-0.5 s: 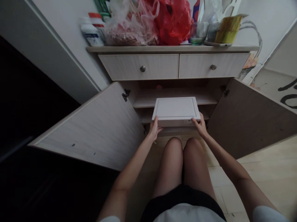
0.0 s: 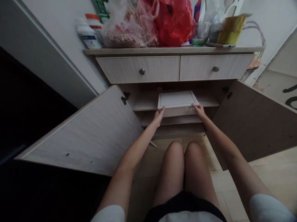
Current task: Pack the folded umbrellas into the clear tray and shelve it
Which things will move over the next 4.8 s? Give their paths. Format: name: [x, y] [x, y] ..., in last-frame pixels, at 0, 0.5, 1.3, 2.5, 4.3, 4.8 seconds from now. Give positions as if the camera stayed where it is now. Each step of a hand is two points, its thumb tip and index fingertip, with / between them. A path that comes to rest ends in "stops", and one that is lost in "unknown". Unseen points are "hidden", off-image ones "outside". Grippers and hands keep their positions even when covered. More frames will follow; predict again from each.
white plastic drawer case: [178, 102] [176, 101] [176, 96] [175, 93] stops
light wood cabinet door: [93, 136] [93, 136] [93, 136] [93, 136] [98, 136] [121, 132]
light wood cabinet door: [251, 123] [251, 123] [251, 123] [251, 123] [250, 124] [238, 123]
left hand: [164, 106]/[163, 107] [164, 104]/[156, 102] [174, 108]/[169, 99] [173, 98]/[169, 89] [73, 148]/[65, 157] [106, 149]/[107, 153]
right hand: [192, 104]/[191, 102] [190, 102]/[196, 96] [183, 108]/[183, 99] [181, 98]/[181, 91] [287, 133]/[293, 141] [273, 141]/[259, 141]

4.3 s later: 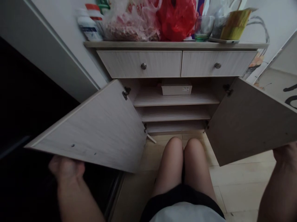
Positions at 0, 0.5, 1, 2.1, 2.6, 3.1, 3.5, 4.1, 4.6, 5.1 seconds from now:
light wood cabinet door: [100, 129] [122, 126] [142, 116] [151, 108] stops
light wood cabinet door: [248, 121] [237, 120] [220, 112] [207, 106] [205, 104] stops
left hand: [76, 139]/[69, 147] [108, 141]/[109, 145] [145, 129]/[145, 130] [175, 100]/[176, 101] [176, 95]/[175, 96] [177, 93]/[175, 94] [177, 93]/[175, 93] [173, 100]/[170, 93] [170, 101]/[169, 93] [175, 104]/[174, 95]
right hand: [284, 130]/[289, 138] [269, 138]/[256, 137] [225, 125]/[221, 125] [187, 101]/[184, 101] [184, 95]/[181, 96] [182, 92]/[180, 92] [182, 92]/[180, 92] [184, 95]/[186, 90] [190, 104]/[188, 94] [189, 103]/[187, 94]

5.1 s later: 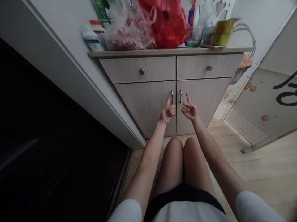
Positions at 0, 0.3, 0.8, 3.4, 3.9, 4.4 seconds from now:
white plastic drawer case: hidden hidden hidden [174, 91] [170, 94] [168, 98]
light wood cabinet door: [149, 109] [149, 109] [150, 110] [100, 128] stops
light wood cabinet door: [200, 106] [200, 106] [201, 107] [239, 114] stops
left hand: [172, 105]/[171, 97] [173, 100]/[171, 95] [173, 101]/[173, 100] [162, 89]/[160, 88] [157, 96]/[156, 95] [150, 97]/[153, 101]
right hand: [186, 104]/[183, 96] [181, 98]/[182, 97] [180, 98]/[178, 101] [185, 87]/[184, 88] [187, 93]/[186, 94] [184, 95]/[182, 97]

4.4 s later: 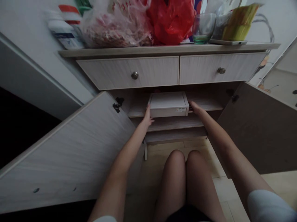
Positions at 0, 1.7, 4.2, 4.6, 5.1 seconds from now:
white plastic drawer case: [169, 104] [151, 104] [150, 102] stops
bunch of dark folded umbrellas: hidden [187, 100] [214, 97] [215, 101] [214, 103]
left hand: [148, 103]/[152, 108] [134, 104]/[129, 108] [153, 109]/[145, 102] stops
right hand: [187, 100]/[185, 102] [201, 94]/[202, 96] [205, 92]/[216, 85] [203, 97]/[212, 92] [202, 101]/[212, 96]

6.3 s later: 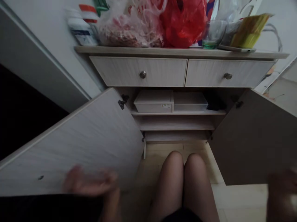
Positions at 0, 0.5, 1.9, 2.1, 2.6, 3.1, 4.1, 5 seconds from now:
light wood cabinet door: [88, 145] [101, 140] [151, 116] stops
light wood cabinet door: [258, 136] [263, 141] [210, 117] stops
left hand: [106, 169]/[68, 166] [54, 187]/[70, 170] [179, 111]/[178, 113] [179, 110]/[178, 112] [179, 108]/[178, 110] [180, 109]/[179, 111] [170, 103]/[177, 117] unknown

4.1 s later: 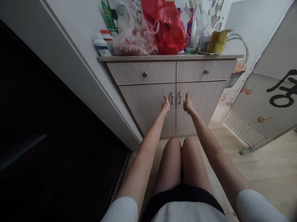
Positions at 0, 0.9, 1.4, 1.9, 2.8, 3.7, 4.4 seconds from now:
light wood cabinet door: [151, 110] [151, 110] [150, 110] [149, 114] [119, 130] [108, 128] [108, 128]
light wood cabinet door: [198, 108] [198, 108] [197, 108] [203, 112] [233, 122] [241, 120] [241, 120]

